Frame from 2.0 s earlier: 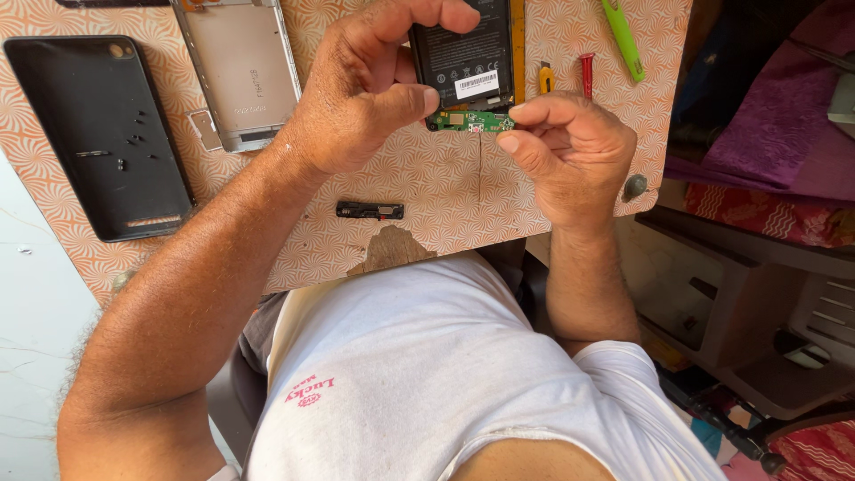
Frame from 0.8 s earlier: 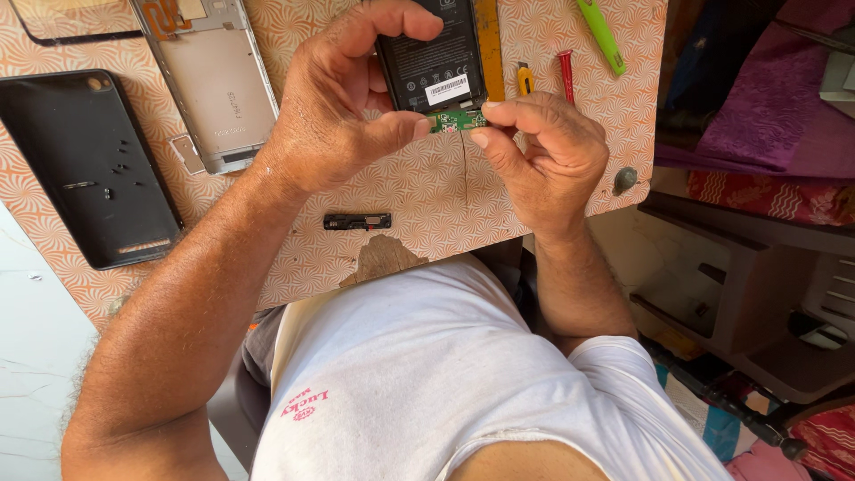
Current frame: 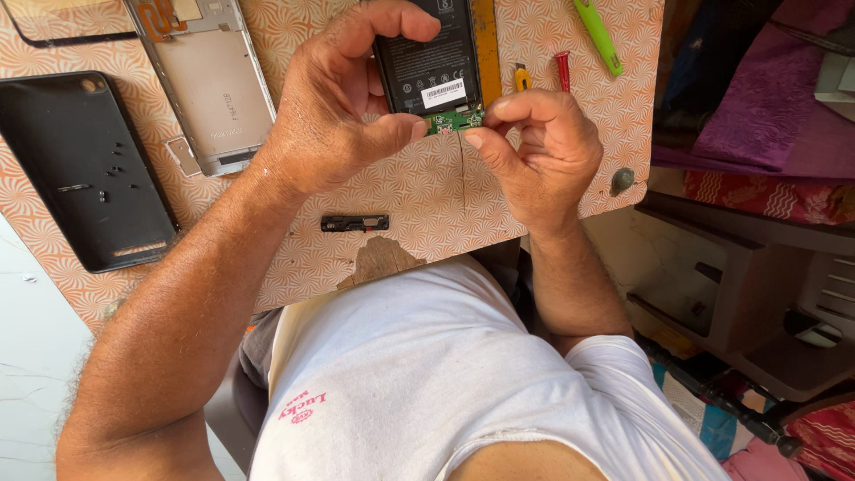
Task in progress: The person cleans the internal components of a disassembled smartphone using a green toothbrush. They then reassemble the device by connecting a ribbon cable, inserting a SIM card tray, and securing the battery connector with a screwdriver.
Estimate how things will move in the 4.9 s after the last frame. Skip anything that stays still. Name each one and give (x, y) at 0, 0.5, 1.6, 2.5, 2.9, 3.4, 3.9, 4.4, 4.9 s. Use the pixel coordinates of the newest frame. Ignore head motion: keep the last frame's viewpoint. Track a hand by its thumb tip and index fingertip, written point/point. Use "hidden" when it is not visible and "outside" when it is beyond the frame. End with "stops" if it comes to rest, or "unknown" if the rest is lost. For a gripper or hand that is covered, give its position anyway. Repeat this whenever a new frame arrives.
left hand: (423, 130)/(424, 37) (421, 131)/(425, 41) (398, 129)/(426, 38) (410, 136)/(429, 25) (413, 130)/(431, 19) (414, 129)/(432, 20) (408, 126)/(425, 29) (424, 130)/(425, 36) (415, 121)/(422, 26)
right hand: (473, 130)/(504, 108) (471, 129)/(501, 101) (471, 128)/(495, 104) (471, 128)/(492, 104) (474, 131)/(497, 99) (472, 126)/(489, 109) (467, 124)/(499, 67) (466, 122)/(490, 77) (465, 136)/(473, 84)

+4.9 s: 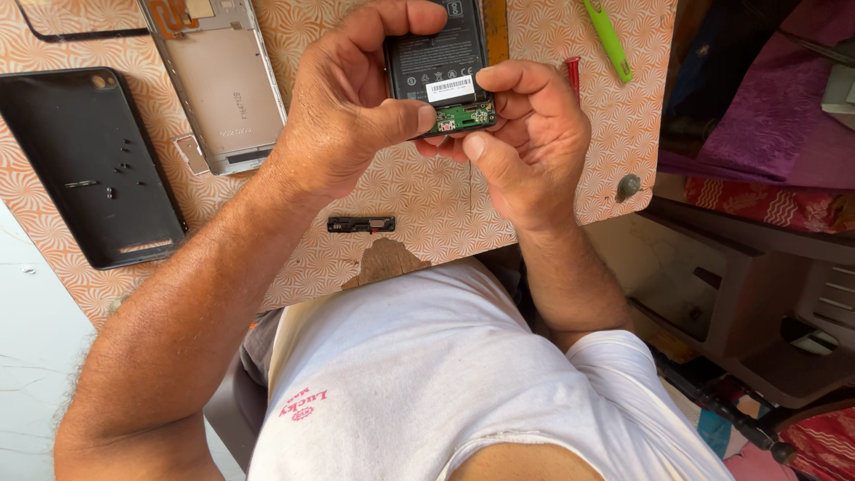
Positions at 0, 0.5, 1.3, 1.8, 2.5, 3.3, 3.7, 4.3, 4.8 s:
opened smartphone body with black battery: (438, 48) (439, 43) (437, 26) (447, 150) (437, 141) stops
small green circuit board: (461, 118) (458, 115) (532, 36) (462, 84) (449, 104) (455, 111) (455, 113) stops
left hand: (425, 115)/(435, 18) (430, 111)/(432, 13) (430, 151)/(418, 68) (449, 132)/(443, 99) (424, 118)/(431, 100) (430, 126)/(431, 106) (427, 126)/(429, 106) (424, 124)/(424, 112) (421, 127)/(423, 114)
right hand: (476, 131)/(486, 78) (482, 118)/(499, 58) (522, 59)/(514, 33) (491, 111)/(476, 94) (471, 117)/(466, 95) (456, 120)/(462, 107) (456, 119)/(458, 106) (455, 127)/(451, 107) (447, 124)/(454, 112)

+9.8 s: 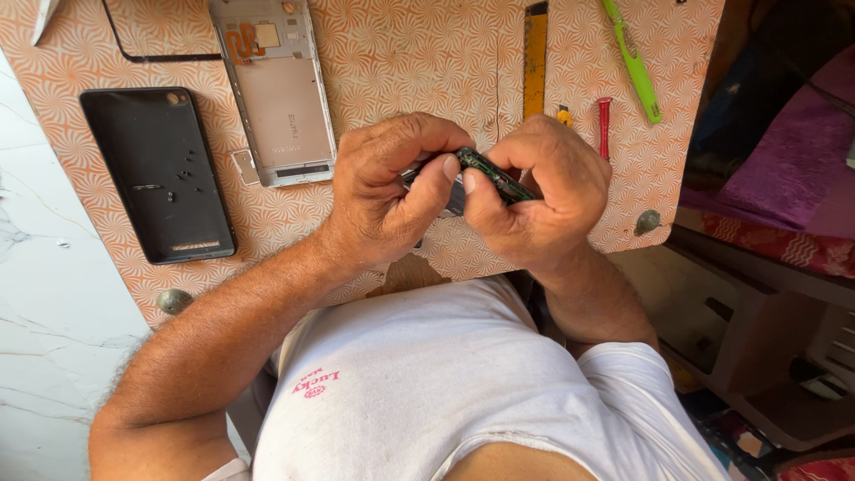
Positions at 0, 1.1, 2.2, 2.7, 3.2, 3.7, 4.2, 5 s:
opened smartphone body with black battery: (458, 190) (461, 175) (464, 175) (466, 176) (468, 175) (463, 178) stops
small green circuit board: (494, 176) (498, 179) (500, 179) (501, 178) (501, 181) (501, 164) (500, 163) (497, 144)
left hand: (450, 156)/(466, 146) (449, 160)/(468, 155) (453, 163)/(471, 149) (451, 164)/(466, 148) (455, 168)/(466, 153) (442, 158)/(464, 147) (459, 148)/(460, 138) (456, 136)/(467, 123)
right hand: (470, 161)/(496, 161) (459, 166)/(496, 160) (466, 165)/(500, 160) (469, 161)/(505, 161) (466, 166)/(503, 163) (480, 154)/(503, 150) (470, 149)/(499, 146) (490, 144)/(496, 128)

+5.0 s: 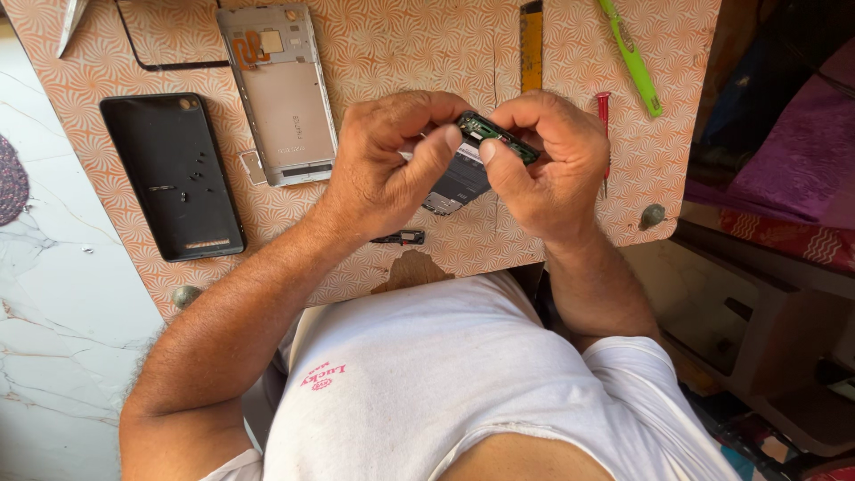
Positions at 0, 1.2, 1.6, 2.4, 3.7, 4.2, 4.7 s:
small green circuit board: (497, 139) (497, 147) (495, 148) (495, 152) (492, 158) (494, 154) (496, 167)
left hand: (456, 131)/(467, 119) (446, 133)/(463, 128) (449, 133)/(462, 129) (447, 141)/(458, 137) (446, 151)/(460, 140) (453, 154)/(458, 134) (462, 164)/(460, 150)
right hand: (491, 139)/(496, 123) (484, 149)/(497, 133) (482, 150)/(495, 135) (485, 153)/(497, 138) (483, 159)/(495, 145) (480, 147)/(490, 143) (480, 163)/(497, 158)

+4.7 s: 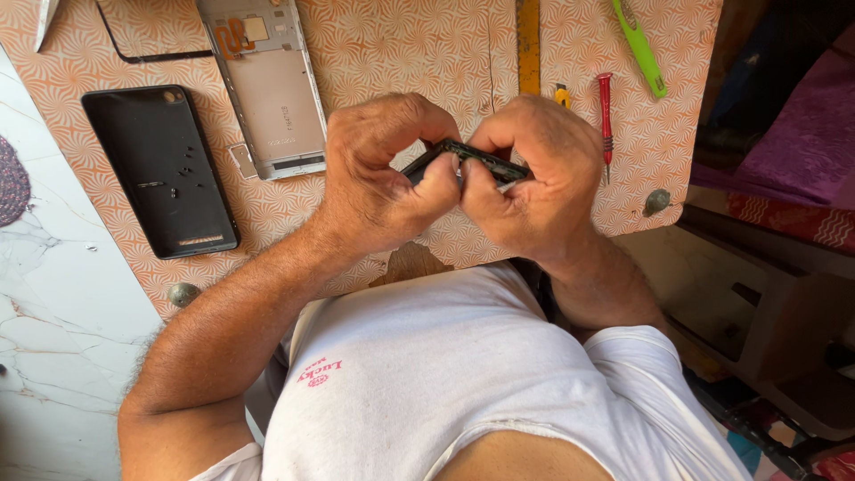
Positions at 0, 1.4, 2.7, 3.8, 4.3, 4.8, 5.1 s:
opened smartphone body with black battery: (458, 164) (458, 177) (455, 179) hidden hidden hidden (448, 92)
small green circuit board: (485, 162) (490, 160) (490, 140) hidden hidden hidden (459, 187)
black plastic speaker module: (405, 232) (405, 232) (405, 232) (405, 232) (386, 231) (468, 214) (484, 165)
left hand: (450, 159)/(447, 144) (447, 155)/(461, 143) (434, 117)/(443, 114) unknown
right hand: (469, 158)/(486, 152) (471, 153)/(488, 147) (491, 149)/(481, 121) (466, 193)/(490, 161) (405, 244)/(407, 222) (483, 219)/(488, 200) (510, 184)/(515, 158)

